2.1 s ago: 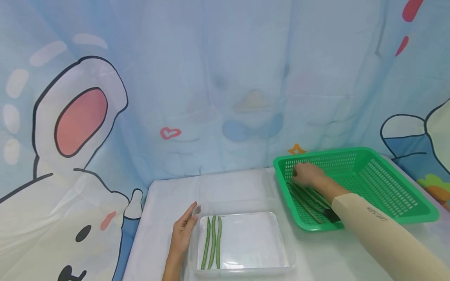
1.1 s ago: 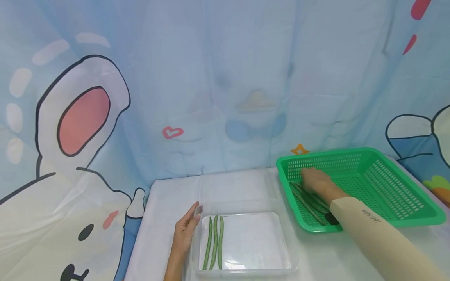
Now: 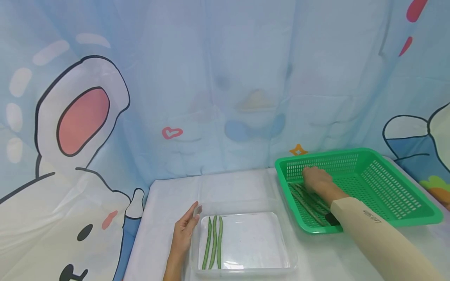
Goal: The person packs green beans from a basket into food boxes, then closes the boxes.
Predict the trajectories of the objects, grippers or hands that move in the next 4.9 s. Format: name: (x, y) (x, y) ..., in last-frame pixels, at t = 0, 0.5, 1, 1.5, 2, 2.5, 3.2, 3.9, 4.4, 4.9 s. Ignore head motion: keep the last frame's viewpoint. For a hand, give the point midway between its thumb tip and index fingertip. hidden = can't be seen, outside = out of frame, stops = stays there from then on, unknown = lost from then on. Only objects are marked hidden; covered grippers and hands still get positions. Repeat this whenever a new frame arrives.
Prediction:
green bean: hidden hidden hidden (311, 188) (308, 185) (303, 179) (288, 176) (267, 180) (251, 194) (238, 204)
right hand: (317, 181) (315, 175) (315, 170) (310, 169) (304, 162) (298, 153) (283, 148) (263, 157) (248, 169) (236, 179)

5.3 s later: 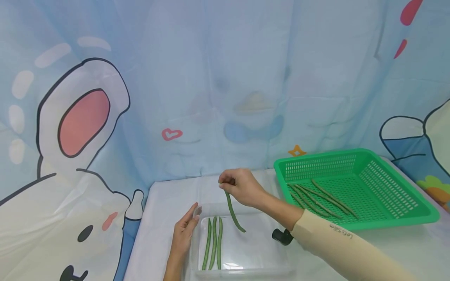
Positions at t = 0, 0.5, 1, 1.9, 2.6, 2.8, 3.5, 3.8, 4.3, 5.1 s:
green bean: (231, 211) (228, 221) (225, 232) (226, 244) stops
right hand: (232, 185) (231, 193) (232, 201) (235, 213) (234, 214) (233, 216) (237, 218) (237, 215) (236, 209) (241, 190)

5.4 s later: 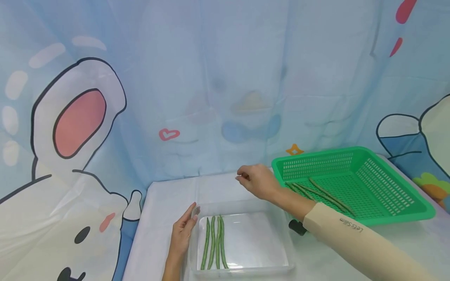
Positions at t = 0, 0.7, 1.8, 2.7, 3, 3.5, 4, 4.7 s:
right hand: (249, 178) (266, 165) (287, 164) (294, 169) (298, 178) (304, 181) (309, 181) (311, 180)

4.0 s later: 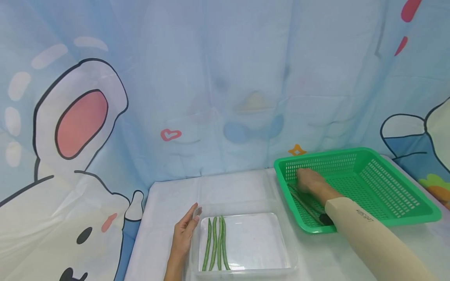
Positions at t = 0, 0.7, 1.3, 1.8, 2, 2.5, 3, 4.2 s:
green bean: hidden hidden hidden hidden hidden (297, 176) (265, 172) (232, 220)
right hand: (312, 182) (314, 181) (312, 180) (306, 168) (303, 159) (284, 149) (260, 151) (236, 194)

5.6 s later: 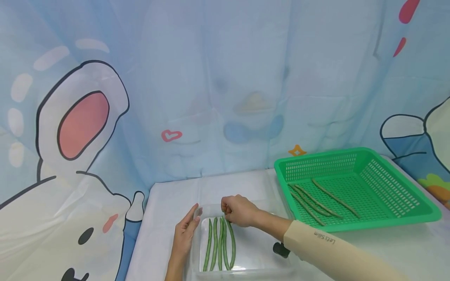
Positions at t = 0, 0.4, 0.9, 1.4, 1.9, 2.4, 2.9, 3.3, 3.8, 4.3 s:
right hand: (237, 213) (237, 215) (240, 216) (239, 209) (250, 187) (263, 174) (278, 164) (292, 161) (316, 170) (322, 173)

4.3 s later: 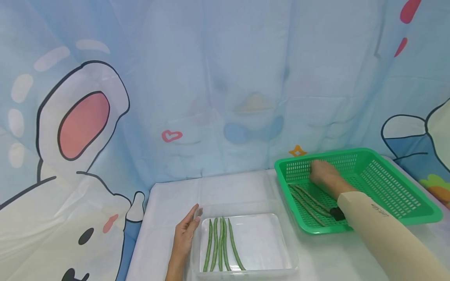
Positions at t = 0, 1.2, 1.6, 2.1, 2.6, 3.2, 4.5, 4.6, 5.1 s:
green bean: hidden hidden hidden hidden hidden (271, 188) (242, 205) (242, 205) (241, 212)
right hand: (323, 174) (314, 176) (301, 167) (287, 160) (274, 160) (260, 166) (243, 184) (243, 186) (243, 189)

